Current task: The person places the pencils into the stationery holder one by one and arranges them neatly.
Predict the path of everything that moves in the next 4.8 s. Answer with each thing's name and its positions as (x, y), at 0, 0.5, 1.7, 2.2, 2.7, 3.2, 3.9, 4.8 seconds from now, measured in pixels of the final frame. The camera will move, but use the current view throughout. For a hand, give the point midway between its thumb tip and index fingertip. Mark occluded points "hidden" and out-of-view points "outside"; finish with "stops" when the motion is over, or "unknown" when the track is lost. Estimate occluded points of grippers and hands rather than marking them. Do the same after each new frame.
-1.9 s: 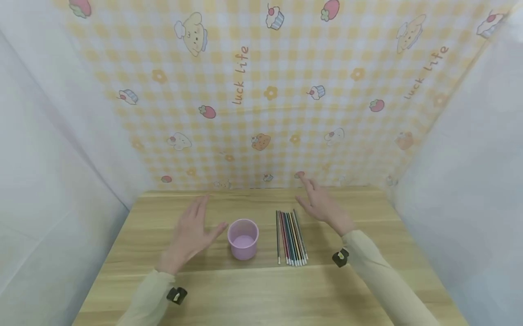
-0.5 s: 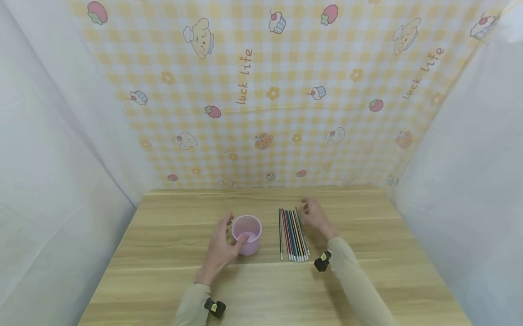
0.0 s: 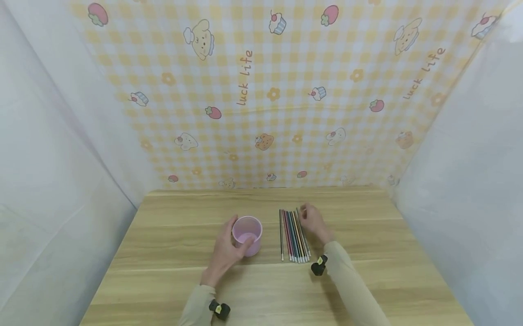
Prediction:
gray-green pencil: (304, 232) (307, 232) (308, 228) (305, 221) (296, 209) (284, 197) (255, 204) (245, 217)
right hand: (298, 213) (298, 215) (300, 207) (298, 201) (293, 190) (285, 180) (254, 186) (241, 205)

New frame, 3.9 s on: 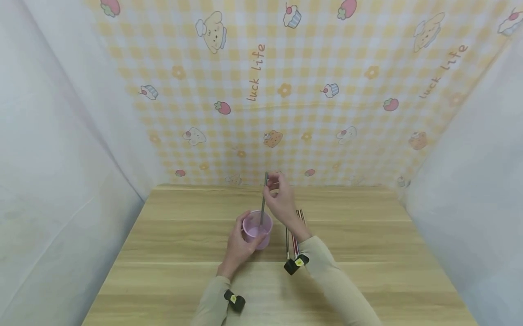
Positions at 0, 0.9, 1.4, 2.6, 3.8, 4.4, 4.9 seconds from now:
gray-green pencil: (263, 202) (252, 214) stops
right hand: (263, 184) (248, 202) (250, 203) (285, 184) (302, 204) (304, 213) (304, 215)

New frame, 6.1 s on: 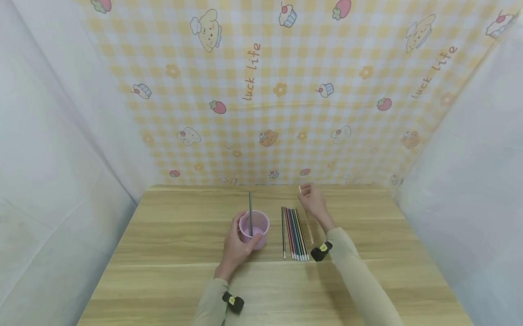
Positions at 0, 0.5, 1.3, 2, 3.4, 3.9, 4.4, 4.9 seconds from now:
yellow pencil: (306, 216) (296, 208) (276, 195) (261, 198) (253, 214) stops
right hand: (298, 191) (288, 183) (270, 169) (259, 174) (250, 198) (256, 191) (274, 182) (294, 177)

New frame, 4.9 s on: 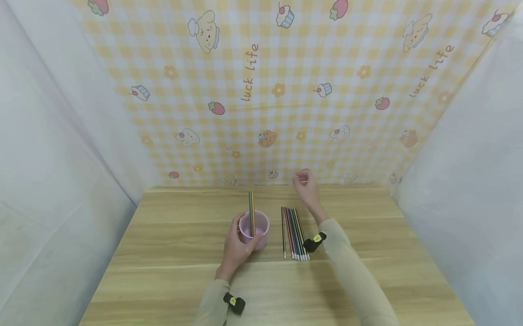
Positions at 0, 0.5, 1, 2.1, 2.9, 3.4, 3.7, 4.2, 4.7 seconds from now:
black pencil: (302, 234) (302, 234) (302, 234) (307, 235) (309, 235) (308, 229) (304, 225) (296, 219) (284, 203)
right hand: (293, 177) (299, 192) (300, 202) (300, 216) (301, 214) (300, 206) (297, 202) (290, 193) (281, 177)

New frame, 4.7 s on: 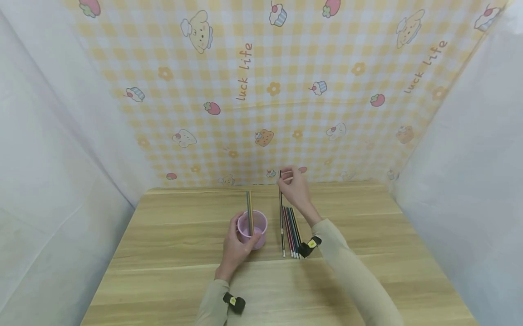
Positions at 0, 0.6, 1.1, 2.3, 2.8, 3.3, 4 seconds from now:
black pencil: (281, 202) (263, 193) (257, 205) (254, 213) stops
right hand: (277, 176) (262, 169) (254, 182) (255, 193) (273, 184) (285, 189) (290, 202)

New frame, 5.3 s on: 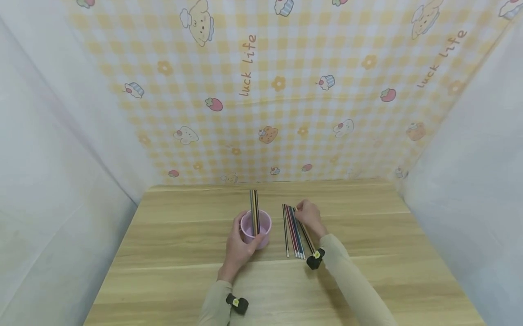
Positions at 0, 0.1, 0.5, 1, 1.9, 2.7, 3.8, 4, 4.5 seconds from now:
light brown pencil: (306, 233) (306, 232) (304, 226) (298, 215) (278, 194) (264, 206) (259, 214) stops
right hand: (295, 212) (295, 212) (295, 205) (292, 190) (278, 166) (262, 182) (258, 192) (263, 191) (280, 185)

